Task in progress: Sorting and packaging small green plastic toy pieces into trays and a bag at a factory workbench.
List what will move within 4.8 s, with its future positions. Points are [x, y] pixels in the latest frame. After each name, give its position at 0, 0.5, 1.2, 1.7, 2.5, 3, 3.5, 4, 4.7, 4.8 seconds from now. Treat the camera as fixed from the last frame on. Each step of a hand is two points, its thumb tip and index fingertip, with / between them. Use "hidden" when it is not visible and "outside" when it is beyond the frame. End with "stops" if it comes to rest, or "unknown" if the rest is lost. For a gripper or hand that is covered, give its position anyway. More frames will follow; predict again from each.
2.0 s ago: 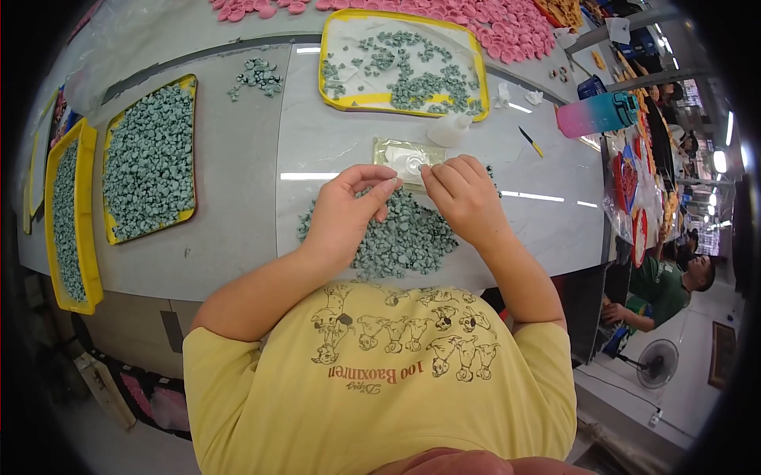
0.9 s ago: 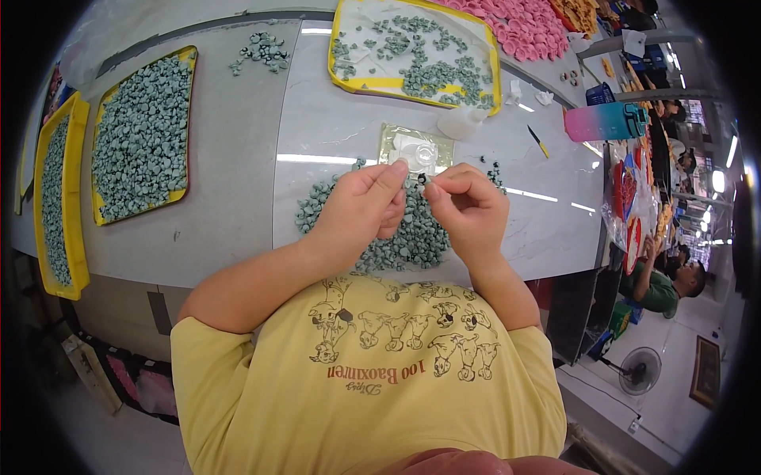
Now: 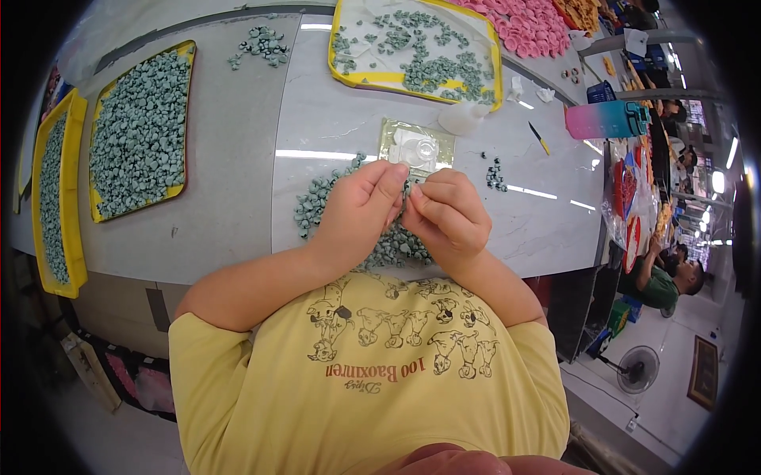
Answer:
white plastic glue bottle: [463, 119] [463, 119] [463, 119] [468, 121] [472, 139] [468, 139] [472, 118] stops
small green toy piece: hidden hidden hidden hidden hidden hidden hidden [497, 162] [445, 193] [446, 198]
left hand: [401, 167]/[399, 200] [409, 171]/[407, 202] [435, 193]/[420, 219] [423, 170]/[428, 163] [411, 171]/[416, 173] [406, 167]/[411, 171] [423, 174]/[429, 172] [427, 183]/[431, 179] [440, 199]/[436, 205] [439, 196]/[439, 208]
right hand: [408, 196]/[418, 196] [421, 195]/[431, 195] [483, 170]/[482, 159] [476, 132]/[491, 110] [481, 150]/[466, 129] [484, 150]/[473, 125] [475, 130]/[488, 105] [505, 165]/[505, 156] [451, 202]/[456, 187] [450, 204]/[454, 191]

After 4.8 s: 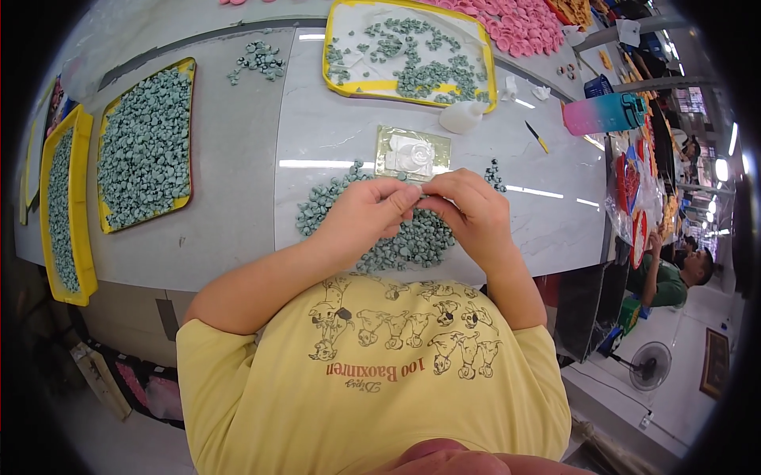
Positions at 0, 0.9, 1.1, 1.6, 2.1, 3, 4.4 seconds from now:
small green toy piece: [423, 194] [426, 160] [420, 157] [415, 157] [414, 163] [390, 184] hidden
left hand: [416, 192]/[419, 204] [399, 186]/[409, 183] [390, 181]/[394, 175] [381, 171]/[384, 185] [377, 171]/[379, 181] [378, 172]/[377, 196] [396, 188]/[376, 222]
right hand: [428, 200]/[430, 185] [441, 177]/[435, 163] [434, 173]/[428, 159] [429, 174]/[424, 159] [424, 178]/[420, 166] [400, 196]/[398, 187] [484, 161]/[487, 154]

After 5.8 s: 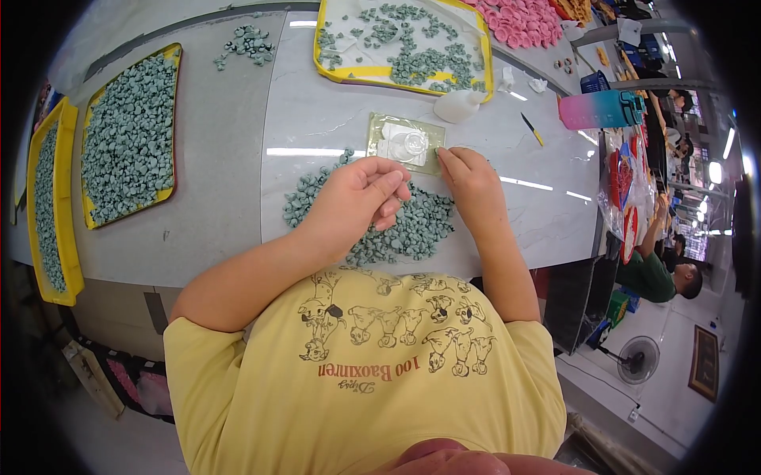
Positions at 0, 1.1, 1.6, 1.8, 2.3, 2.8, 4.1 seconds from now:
small green toy piece: [436, 150] [426, 153] [418, 170] [409, 175] [402, 178] [399, 185] hidden
left hand: [395, 176]/[407, 178] [391, 170]/[398, 166] [388, 164]/[389, 181] [386, 163]/[387, 184] [387, 163]/[384, 188] [387, 170]/[394, 192] [394, 172]/[404, 195]
right hand: [445, 164]/[445, 152] [434, 166]/[434, 155] [425, 182]/[427, 173] [417, 186]/[419, 176] [412, 192]/[414, 179] [400, 199]/[407, 191] [447, 180]/[450, 166]

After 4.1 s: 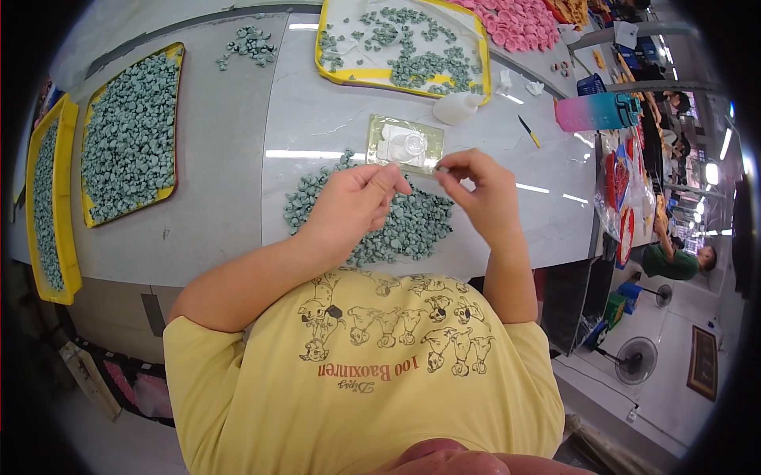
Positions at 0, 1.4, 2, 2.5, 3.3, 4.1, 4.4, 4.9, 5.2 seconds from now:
small green toy piece: [441, 171] [421, 152] [400, 174] [395, 179] hidden hidden hidden hidden hidden
small green toy piece: hidden hidden hidden hidden hidden [411, 191] [422, 159] [407, 148] [412, 162]
left hand: [394, 169]/[404, 191] [384, 169]/[386, 175] unknown
right hand: [444, 177]/[447, 164] [427, 164]/[427, 154] [409, 185]/[410, 172] [397, 193]/[401, 185] [483, 165]/[485, 157] [416, 199]/[417, 189] [432, 177]/[431, 167] [422, 169]/[416, 156] [417, 176]/[421, 166]

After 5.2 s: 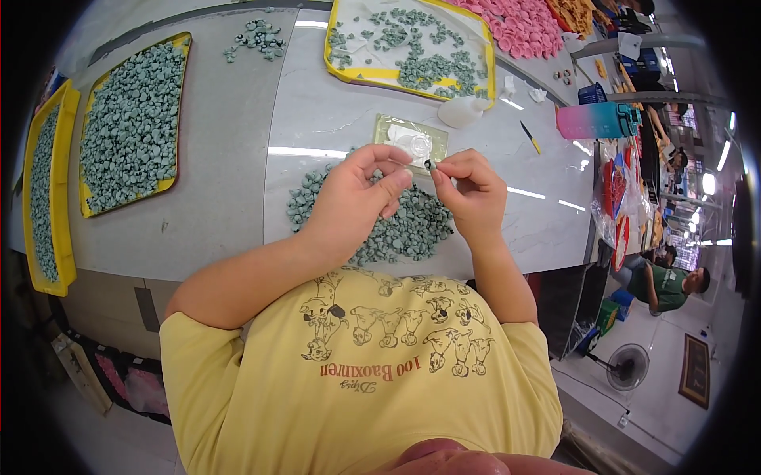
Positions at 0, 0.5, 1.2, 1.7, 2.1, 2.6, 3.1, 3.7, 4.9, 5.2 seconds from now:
small green toy piece: [429, 165] [422, 182] [414, 189] hidden hidden hidden hidden hidden hidden hidden
small green toy piece: hidden hidden hidden hidden hidden [420, 185] [422, 202] [437, 167] [428, 169] [426, 172]
left hand: [404, 168]/[415, 164] [404, 160]/[402, 192] [408, 170]/[406, 191] [415, 182]/[401, 215] [399, 181]/[410, 182] [418, 191]/[425, 205] [419, 196]/[418, 224] [408, 186]/[407, 201] [394, 167]/[400, 181] [400, 166]/[404, 189]
right hand: [433, 179]/[438, 170] [428, 192]/[437, 185] [410, 200]/[419, 200] [478, 187]/[474, 176] [484, 191]/[482, 174] [428, 207]/[426, 185] [428, 210]/[431, 199] [442, 182]/[446, 178] [436, 174]/[438, 180] [431, 180]/[437, 180]

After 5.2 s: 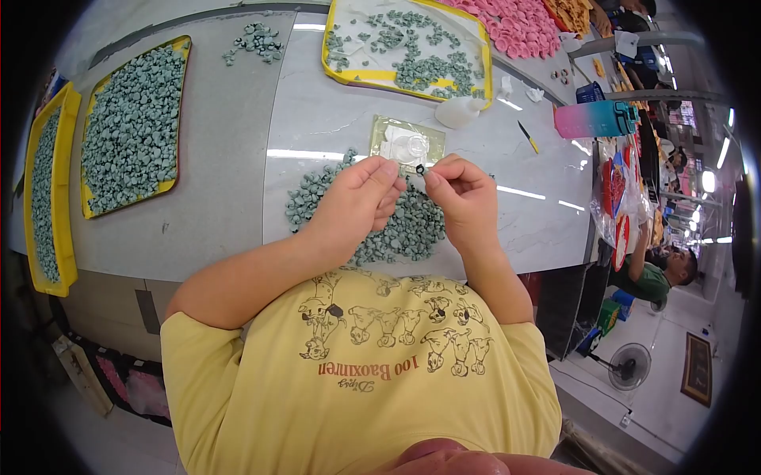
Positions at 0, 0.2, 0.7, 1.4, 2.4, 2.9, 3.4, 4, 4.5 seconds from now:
small green toy piece: [421, 170] [421, 170] [407, 176] [413, 181] hidden hidden hidden hidden hidden
small green toy piece: hidden hidden hidden hidden [435, 187] [421, 196] [434, 166] [415, 151] [419, 164]
left hand: [394, 163]/[399, 186] [397, 165]/[403, 188] [396, 169]/[397, 189] [405, 179]/[396, 193] [413, 190]/[419, 205] [413, 190]/[417, 209] [409, 193]/[422, 203] [404, 200]/[407, 196] [385, 173]/[388, 188]
right hand: [426, 177]/[432, 177] [425, 179]/[433, 174] [415, 187]/[421, 184] [416, 194]/[421, 186] [442, 195]/[439, 176] [425, 204]/[429, 191] [440, 180]/[442, 171] [429, 171]/[421, 153] [424, 172]/[424, 168]

